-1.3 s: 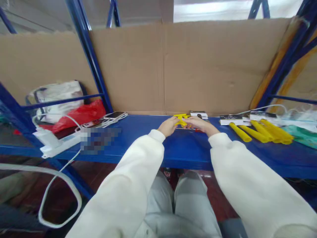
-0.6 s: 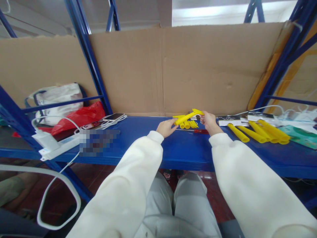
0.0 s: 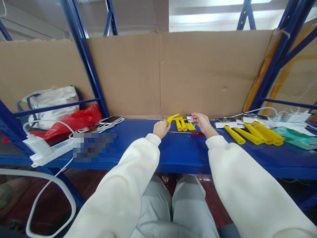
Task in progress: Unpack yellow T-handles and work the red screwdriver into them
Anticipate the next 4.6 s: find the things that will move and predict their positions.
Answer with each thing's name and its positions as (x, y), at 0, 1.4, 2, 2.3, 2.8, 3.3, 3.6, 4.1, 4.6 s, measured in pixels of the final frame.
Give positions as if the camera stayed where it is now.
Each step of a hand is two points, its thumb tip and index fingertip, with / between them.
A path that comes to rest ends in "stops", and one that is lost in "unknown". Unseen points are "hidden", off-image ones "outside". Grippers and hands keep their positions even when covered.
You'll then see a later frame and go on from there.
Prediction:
yellow plastic T-handle: (234, 134) (234, 134) (234, 134) (239, 133) (238, 130) (175, 117) (174, 121) (176, 123) (175, 127)
black and white packaging card: (225, 124) (225, 124) (225, 124) (224, 123) (223, 120) (174, 110) (174, 114) (172, 117) (176, 119)
red-handled screwdriver: (190, 134) (198, 133) (202, 134) (206, 134) stops
left hand: (169, 124)/(166, 124) (160, 124)/(164, 122) (160, 125)/(164, 123) (161, 125)/(164, 123) (162, 125)/(165, 123) (169, 121)/(168, 119) (164, 120)/(163, 121) (176, 126)/(176, 119) (174, 119)/(176, 119)
right hand: (192, 114)/(192, 115) (195, 134)/(198, 132) (203, 134)/(203, 132) (216, 125)/(219, 122) (226, 126)/(227, 125) (179, 118)/(179, 115) (178, 124)/(176, 120) (178, 124)/(176, 118) (173, 123)/(174, 114)

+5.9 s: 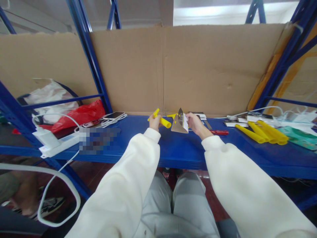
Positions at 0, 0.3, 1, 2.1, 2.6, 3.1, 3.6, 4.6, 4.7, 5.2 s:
yellow plastic T-handle: (163, 121) (161, 125) (164, 128) (162, 132) stops
black and white packaging card: (181, 122) (188, 112) (195, 114) (198, 110) stops
red-handled screwdriver: (209, 132) (209, 132) (209, 132) (209, 132) (208, 132) (205, 131) (197, 126) stops
left hand: (161, 115)/(155, 112) (163, 116)/(161, 114) (166, 121)/(164, 118) (167, 125)/(169, 125) (168, 129)/(169, 129) stops
right hand: (183, 114)/(185, 116) (194, 111)/(197, 110) (202, 112)/(200, 110) (201, 120)/(199, 121) (208, 133)/(211, 133) (209, 134)/(208, 131) (200, 129)/(199, 127) stops

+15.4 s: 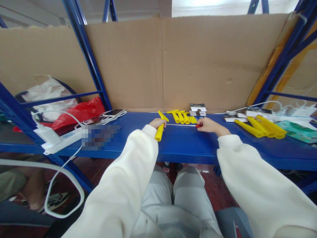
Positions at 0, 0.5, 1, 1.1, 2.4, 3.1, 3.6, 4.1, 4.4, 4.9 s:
yellow plastic T-handle: (160, 128) (161, 128) (160, 128) (160, 128) (161, 128) (185, 125) (187, 129) stops
left hand: (166, 124)/(166, 123) (166, 125)/(166, 123) (165, 125)/(166, 123) (165, 125)/(166, 124) (165, 124)/(166, 122) (190, 117)/(190, 115) (189, 119)/(189, 117) (190, 121)/(190, 118) stops
right hand: (198, 128)/(198, 129) (199, 129)/(198, 129) (197, 130)/(196, 129) (197, 129)/(195, 128) (198, 120)/(196, 120) (189, 117)/(188, 116) (188, 121)/(189, 124) (188, 123)/(191, 124) (189, 124)/(191, 124) (206, 121)/(207, 122)

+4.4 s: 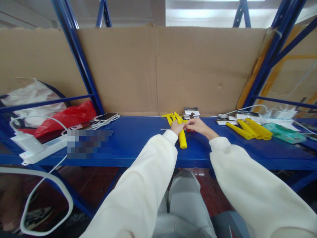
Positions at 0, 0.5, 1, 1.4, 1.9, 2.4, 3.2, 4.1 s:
left hand: (185, 124)/(185, 123) (185, 125)/(185, 124) (187, 126)/(186, 124) (188, 124)/(189, 122) (193, 124)/(193, 124) (190, 124)/(190, 123) (188, 123)/(186, 121) (187, 124)/(185, 122)
right hand: (183, 127)/(186, 127) (200, 124)/(201, 126) (199, 123)/(198, 124) (195, 115)/(194, 117) (193, 116)/(187, 116) (194, 117)/(188, 117) (195, 115)/(191, 117) (198, 123)/(195, 123)

